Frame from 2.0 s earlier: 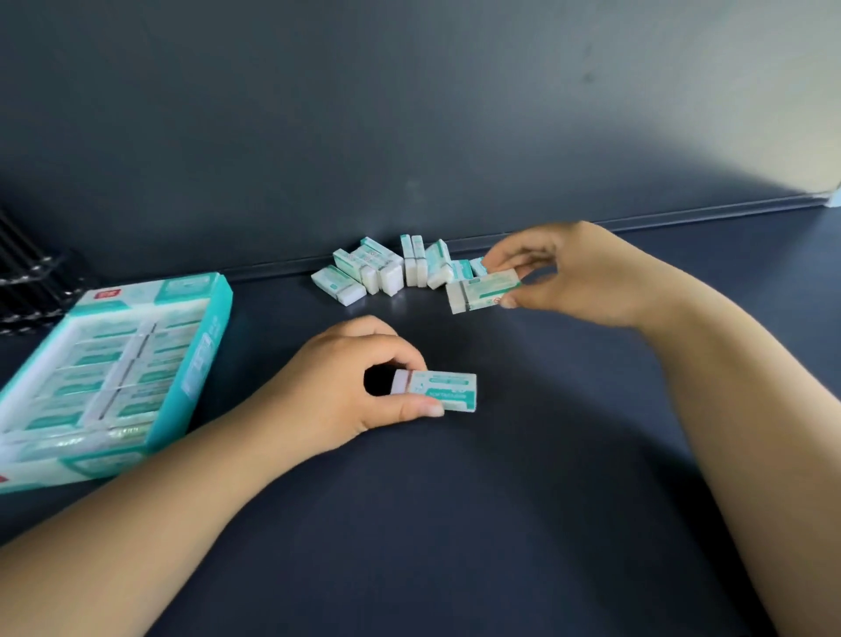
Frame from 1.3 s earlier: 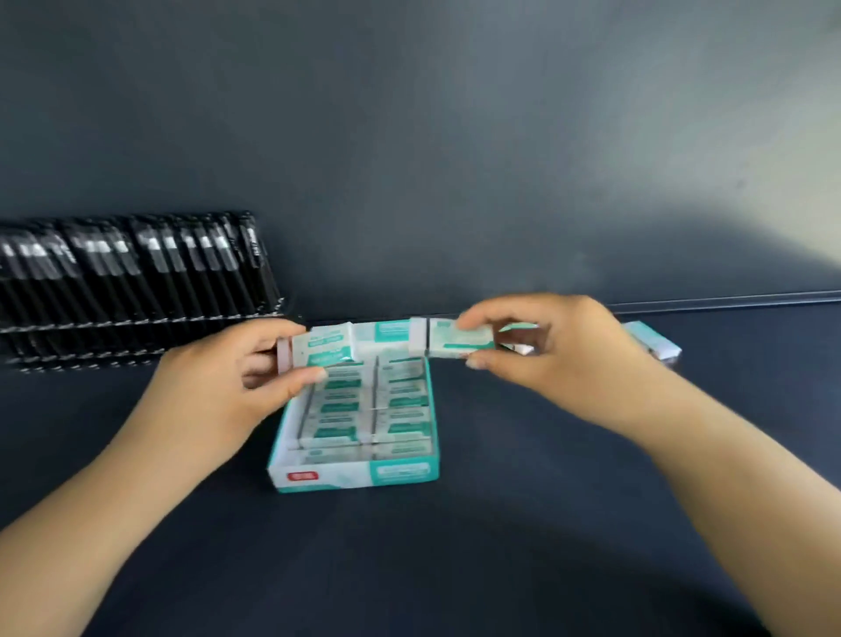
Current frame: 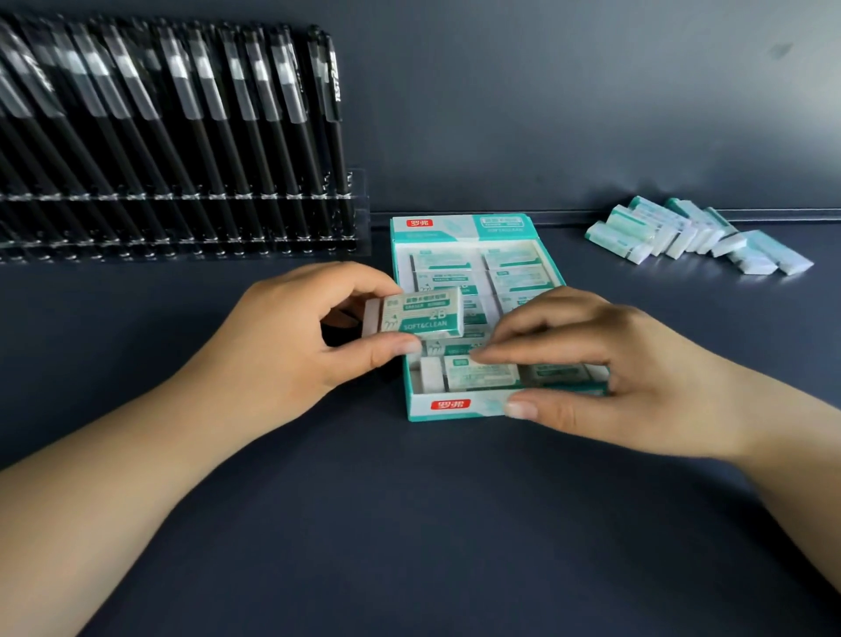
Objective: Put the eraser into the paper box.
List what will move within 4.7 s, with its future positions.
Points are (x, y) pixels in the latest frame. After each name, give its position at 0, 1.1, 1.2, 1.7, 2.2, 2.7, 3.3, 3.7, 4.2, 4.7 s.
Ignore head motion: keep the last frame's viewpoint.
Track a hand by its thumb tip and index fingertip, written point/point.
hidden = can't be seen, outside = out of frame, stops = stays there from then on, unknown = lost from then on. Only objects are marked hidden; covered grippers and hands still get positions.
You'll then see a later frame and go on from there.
white eraser in teal sleeve: (415, 317) (452, 342) (459, 343) (557, 356) (554, 371) stops
white eraser in teal sleeve: (616, 242) (616, 242) (616, 242) (616, 242) (616, 242) (616, 242) (611, 260) (702, 287) (827, 262) (792, 231)
left hand: (422, 349)/(419, 310) (455, 384)/(441, 313) (456, 394)/(448, 331) (467, 403)/(473, 353) (474, 404)/(475, 350) (606, 424)/(546, 363) (659, 294)/(622, 296) (685, 316)/(666, 269) outside/(779, 280) (750, 240)/(741, 238)
right hand: (498, 390)/(463, 356) (475, 372)/(448, 314) (485, 366)/(458, 309) (583, 377)/(557, 350) (546, 357)/(521, 276) (608, 292)/(585, 258) (620, 258)/(613, 249) (722, 298)/(767, 239) outside/(803, 225) (787, 254)/(768, 217)

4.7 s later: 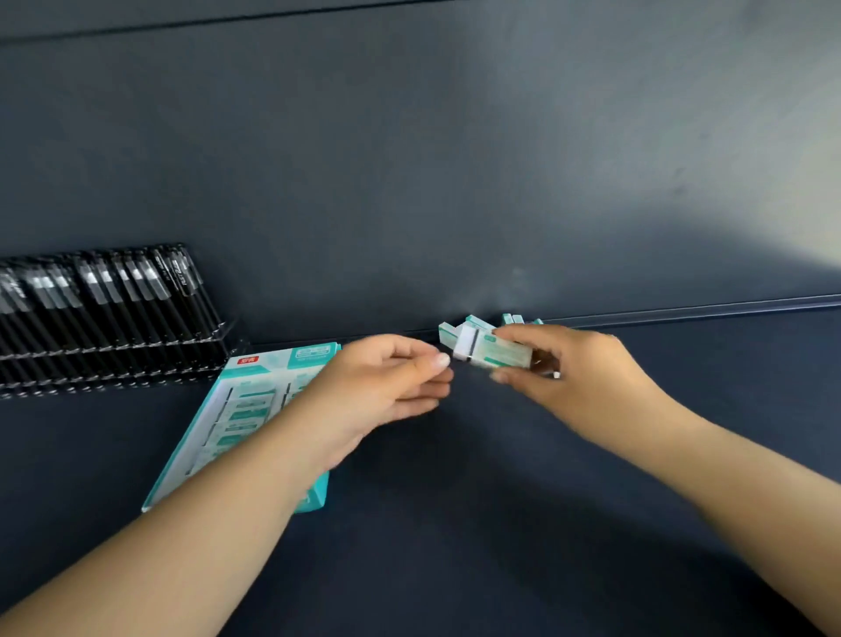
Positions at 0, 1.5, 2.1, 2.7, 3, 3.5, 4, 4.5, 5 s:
white eraser in teal sleeve: (493, 349) (513, 433) (361, 394) (270, 416) (272, 379) (240, 382) (250, 379) stops
white eraser in teal sleeve: hidden (441, 480) (235, 401) (195, 378) (186, 376) (189, 368) (179, 377) (201, 389) (306, 374)
left hand: (446, 360)/(444, 359) (461, 508)/(463, 464) (254, 416)/(238, 388) (203, 384)/(188, 372) (187, 379)/(188, 354) (182, 378)/(186, 345) (188, 393)/(157, 349) (208, 412)/(178, 370) (198, 417)/(219, 355)
right hand: (489, 369)/(477, 339) (510, 445)/(497, 432) (360, 409)/(355, 392) (263, 435)/(259, 421) (262, 379)/(282, 366) (250, 389)/(236, 384) (227, 387)/(250, 368) (213, 403)/(216, 385) (311, 378)/(314, 364)

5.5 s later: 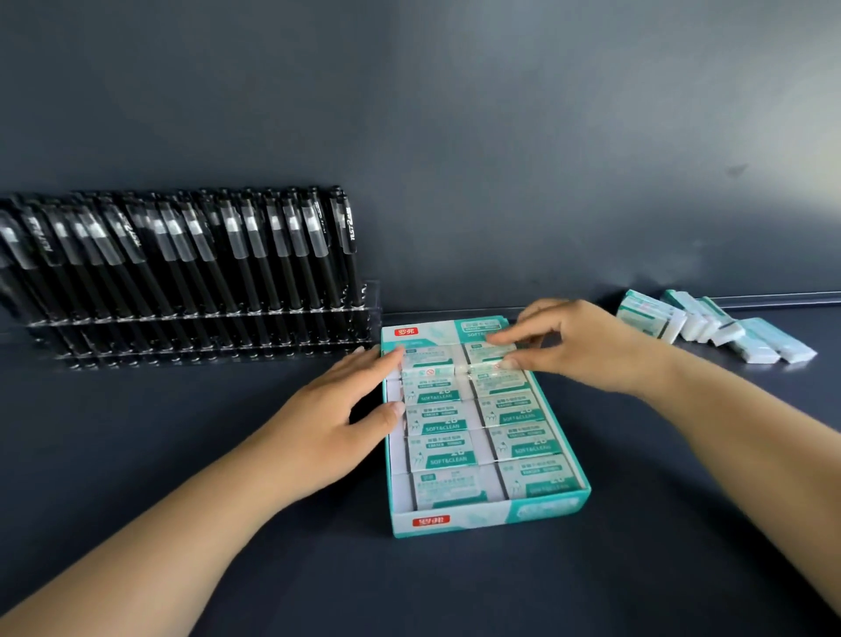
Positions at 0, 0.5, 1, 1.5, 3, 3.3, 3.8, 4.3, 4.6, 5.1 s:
white eraser in teal sleeve: (644, 319) (645, 319) (646, 319) (765, 360) (785, 323) (826, 323) outside (578, 333) (443, 376) (425, 381)
white eraser in teal sleeve: (654, 309) (654, 309) (654, 309) (654, 309) (700, 325) (743, 362) (719, 452) (378, 344) (326, 353) (330, 360)
left hand: (402, 395)/(402, 328) (408, 372)/(408, 311) (622, 354)/(602, 381) (753, 378)/(761, 342) (703, 315)/(700, 315) (740, 365)/(754, 317) (711, 462)/(729, 430) (375, 371)/(365, 325) (325, 370)/(325, 346) (334, 374)/(327, 351)
right hand: (497, 357)/(477, 333) (586, 323)/(583, 290) (662, 314)/(653, 298) (771, 336)/(768, 331) (784, 337)/(750, 303) (815, 349)/(807, 307) (812, 380)/outside (582, 343)/(564, 310) (445, 373)/(431, 339) (431, 393)/(423, 361)

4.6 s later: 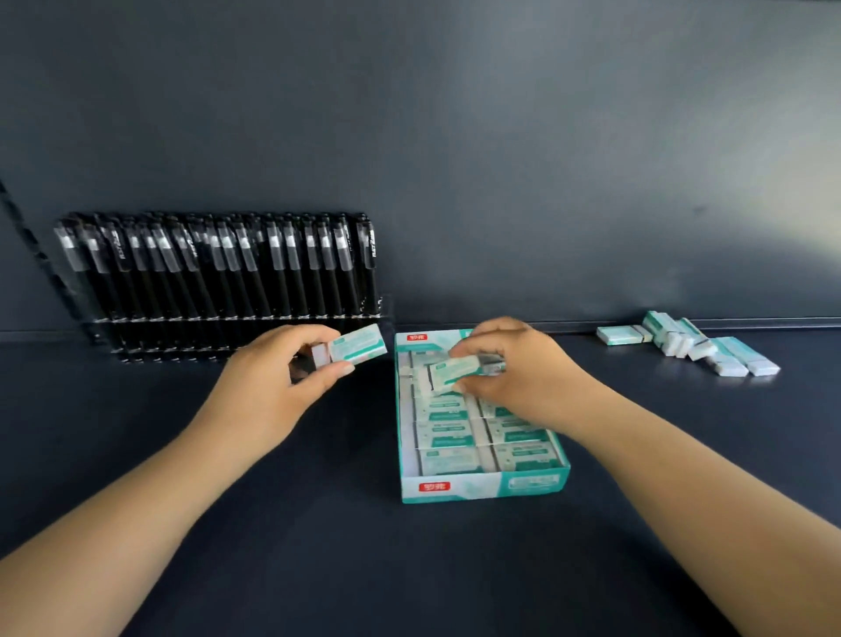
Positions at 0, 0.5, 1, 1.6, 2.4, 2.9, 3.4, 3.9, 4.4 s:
white eraser in teal sleeve: (350, 348) (353, 354) (399, 367) (498, 378) (494, 371) (501, 371) stops
white eraser in teal sleeve: (661, 331) (661, 331) (661, 331) (661, 331) (661, 331) (661, 331) (664, 324) (666, 342) (684, 394)
left hand: (348, 364)/(350, 342) (355, 369)/(352, 345) (396, 392)/(391, 340) (425, 412)/(435, 370) (418, 405)/(426, 351) (700, 406)/(635, 428) (691, 451)/(660, 463) (743, 441)/(671, 426) (655, 377)/(680, 392)
right hand: (450, 371)/(438, 343) (437, 388)/(431, 361) (423, 388)/(418, 329) (502, 377)/(491, 354) (499, 375)/(487, 358) (708, 341)/(703, 346) (658, 325)/(668, 314) (658, 342)/(665, 338) (715, 424)/(697, 402)

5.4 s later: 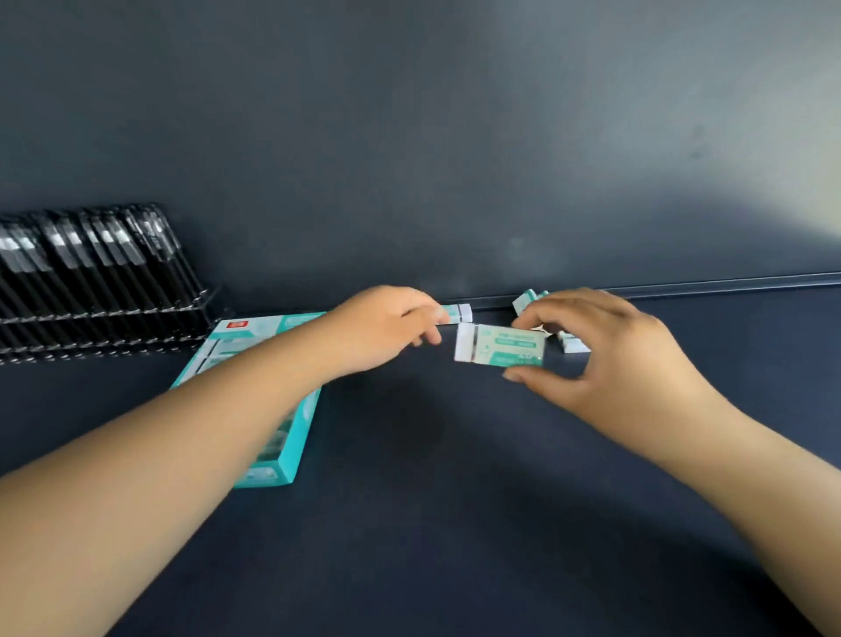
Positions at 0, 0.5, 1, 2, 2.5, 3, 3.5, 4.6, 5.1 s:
white eraser in teal sleeve: (501, 345) (551, 307) (516, 374) (461, 408) (253, 365) (212, 392) hidden (208, 392) (208, 392)
white eraser in teal sleeve: (449, 314) (448, 315) (443, 430) (332, 419) (137, 347) (139, 363) (189, 375) (283, 388) (277, 383)
left hand: (441, 301)/(451, 323) (451, 322)/(447, 306) (493, 463)/(456, 414) (366, 465)/(341, 406) (127, 368)/(126, 318) (131, 374)/(118, 346) (186, 395)/(171, 357) (232, 394)/(248, 345) (242, 357)/(269, 348)
right hand: (503, 369)/(510, 338) (551, 321)/(559, 304) (515, 390)/(519, 373) (466, 426)/(458, 404) (249, 369)/(267, 345) (206, 394)/(215, 368) (180, 384)/(189, 331) (277, 384)/(267, 376) (478, 316)/(500, 304)

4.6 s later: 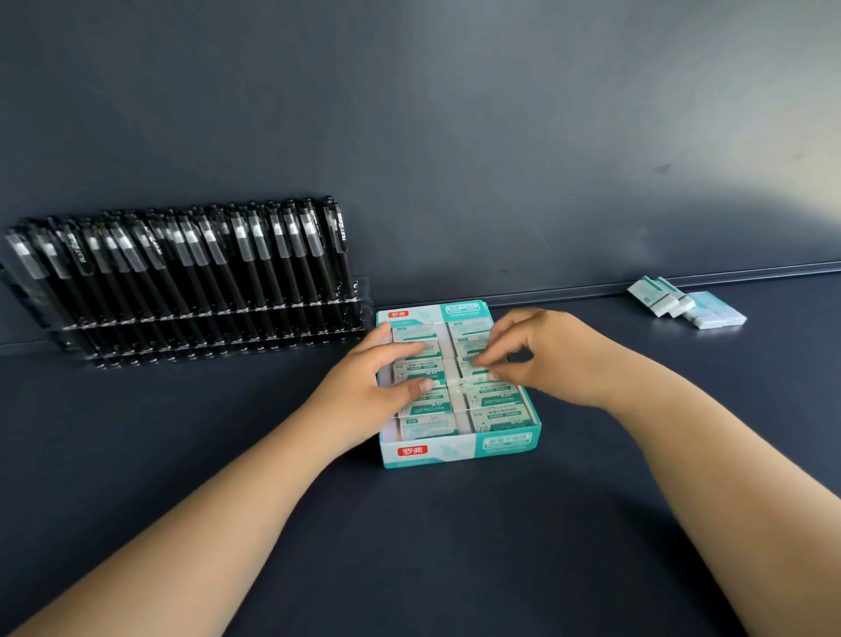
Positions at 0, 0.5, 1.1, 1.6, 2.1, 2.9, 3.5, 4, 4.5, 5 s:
white eraser in teal sleeve: (652, 296) (651, 294) (630, 315) (631, 339) (670, 369) (706, 308) (698, 312) (664, 317) (484, 355) (440, 388)
white eraser in teal sleeve: (674, 297) (674, 297) (674, 297) (674, 297) (674, 297) (651, 302) (685, 317) (665, 351) (360, 360) (386, 347)
left hand: (428, 377)/(424, 331) (476, 335)/(481, 328) (668, 382)/(633, 359) (645, 317)/(659, 310) (696, 334)/(687, 328) (662, 300)/(642, 296) (669, 326)/(683, 326) (659, 378)/(655, 329) (361, 379)/(358, 344) (388, 359)/(382, 344)
right hand: (479, 363)/(459, 357) (633, 297)/(641, 287) (659, 321)/(643, 306) (693, 363)/(674, 335) (718, 380)/(712, 351) (736, 314)/(731, 300) (733, 318)/(723, 306) (717, 339)/(716, 320) (498, 370)/(484, 345) (439, 397)/(434, 366)

